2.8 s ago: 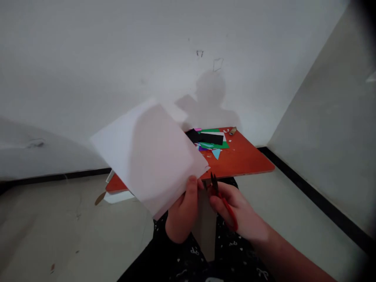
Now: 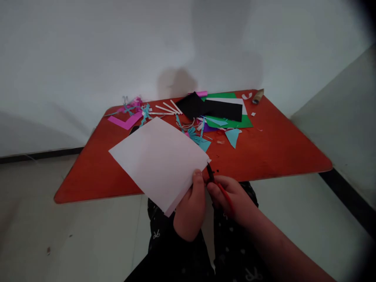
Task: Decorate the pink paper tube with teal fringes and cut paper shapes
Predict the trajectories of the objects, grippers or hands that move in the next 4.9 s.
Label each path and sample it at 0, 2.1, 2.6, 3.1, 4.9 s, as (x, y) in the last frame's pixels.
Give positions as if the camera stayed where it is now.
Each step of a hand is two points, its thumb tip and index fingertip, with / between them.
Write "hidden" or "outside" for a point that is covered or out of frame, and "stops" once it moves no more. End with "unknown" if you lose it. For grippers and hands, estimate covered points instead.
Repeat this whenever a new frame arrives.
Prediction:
white paper sheet: (160, 163) (165, 160) (174, 160) (185, 160) (175, 152)
red-handled scissors: (217, 186) (214, 177) (228, 184) (233, 170) (225, 193)
left hand: (197, 171)/(198, 171) (193, 162)/(199, 175) unknown
right hand: (201, 187)/(213, 197) (201, 176)/(212, 188) (213, 186)/(215, 186) (215, 169)/(220, 174) (212, 195)/(218, 205)

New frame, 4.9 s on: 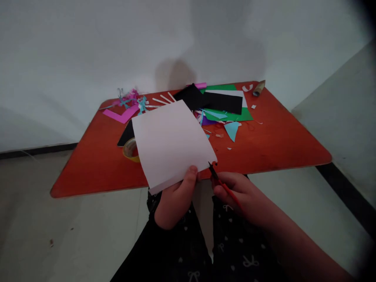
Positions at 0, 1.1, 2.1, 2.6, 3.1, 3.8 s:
white paper sheet: (172, 145) (189, 136) (168, 142) (159, 145) (177, 151) (141, 139)
red-handled scissors: (223, 186) (234, 195) (219, 188) stops
left hand: (192, 167)/(192, 179) (198, 175)/(194, 188) unknown
right hand: (210, 187)/(216, 197) (224, 207)/(243, 205) (207, 193)/(216, 200) (204, 191)/(209, 199) (203, 192)/(223, 196) (203, 189)/(205, 196)

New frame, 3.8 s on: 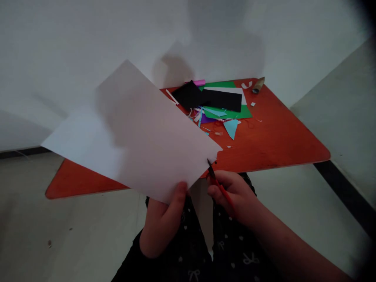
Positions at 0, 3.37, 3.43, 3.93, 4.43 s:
white paper sheet: (138, 137) (185, 104) stops
red-handled scissors: (219, 186) (240, 128) (240, 128) (242, 135) (245, 161)
small white paper cutout: hidden (222, 131) (221, 132) (218, 140) (218, 160)
left hand: (182, 183)/(184, 194) (205, 108)/(206, 124) (208, 115)/(209, 124) (218, 144)/(219, 139) (219, 164)/(220, 155)
right hand: (203, 188)/(205, 195) (222, 129)/(224, 137) (222, 130)/(224, 138) (222, 139)/(221, 144) (217, 161)/(220, 163)

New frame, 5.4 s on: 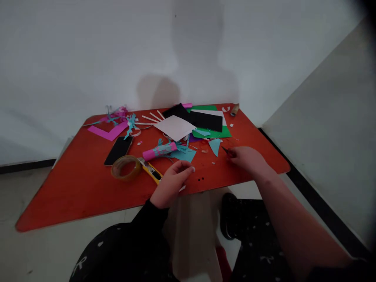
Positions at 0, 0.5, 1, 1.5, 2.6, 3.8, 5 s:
red-handled scissors: (229, 152) (223, 157) (215, 157) (223, 161) (223, 161) (223, 156) (197, 177)
small white paper cutout: (193, 168) (198, 171) (194, 170) (193, 161) (192, 162) (189, 159) (189, 159)
left hand: (195, 167)/(191, 169) (201, 170)/(196, 172) (196, 168)/(193, 170) (194, 163)/(192, 162) (195, 162)/(191, 162) (191, 158)/(187, 164) (191, 156)/(186, 165)
right hand: (230, 159)/(232, 160) (221, 158)/(221, 160) (208, 159)/(210, 161) (197, 162)/(198, 167) (191, 162)/(197, 163) (222, 156)/(225, 158) (190, 177)/(193, 182)

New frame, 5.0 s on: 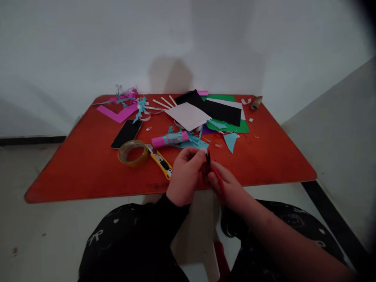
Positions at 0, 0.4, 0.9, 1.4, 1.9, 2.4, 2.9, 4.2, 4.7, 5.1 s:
red-handled scissors: (211, 172) (213, 170) (214, 170) (217, 172) (217, 172) (219, 173) (225, 177) (228, 163) (229, 157) (228, 156)
small white paper cutout: (205, 151) (207, 151) (206, 151) (205, 154) (205, 156) (205, 158) (207, 163) (213, 172) (213, 163) (210, 159)
left hand: (208, 148)/(201, 158) (209, 150)/(203, 159) (208, 150)/(202, 158) (209, 153)/(201, 160) (208, 154)/(201, 162) (207, 156)/(200, 162) (210, 162)/(201, 167) (215, 171)/(208, 175) (218, 164)/(214, 168) (214, 159)/(213, 169)
right hand: (204, 172)/(205, 178) (205, 169)/(207, 177) (204, 170)/(208, 177) (206, 175)/(217, 180) (207, 177)/(218, 182) (209, 178)/(221, 182) (216, 184)/(231, 185) (215, 170)/(217, 169) (214, 163)/(217, 164) (212, 158)/(215, 162)

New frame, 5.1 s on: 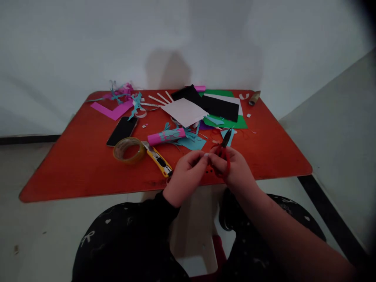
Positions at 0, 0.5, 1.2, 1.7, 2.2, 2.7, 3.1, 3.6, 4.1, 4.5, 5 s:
red-handled scissors: (223, 152) (213, 170) (214, 170) (215, 169) (217, 171) (221, 174) (224, 177) (227, 171) (226, 152) (222, 154) (220, 152)
small white paper cutout: (206, 155) (200, 151) (202, 151) (202, 152) (202, 155) (202, 163) (204, 166) (204, 164) (207, 169) (208, 167) (207, 157)
left hand: (210, 155)/(208, 165) (204, 151)/(200, 160) (206, 150)/(203, 160) (206, 152)/(202, 161) (205, 155)/(201, 164) (207, 163)/(202, 169) (209, 167)/(203, 175) (208, 165)/(201, 173) (211, 171)/(205, 179) (210, 170)/(207, 178) (209, 160)/(207, 164)
right hand: (208, 154)/(211, 158) (202, 177)/(212, 180) (201, 174)/(212, 180) (202, 175)/(216, 180) (203, 176)/(219, 179) (211, 185)/(228, 183) (214, 188)/(234, 184) (214, 181)/(222, 178) (209, 160)/(216, 156) (209, 164)/(211, 161) (206, 159)/(212, 154)

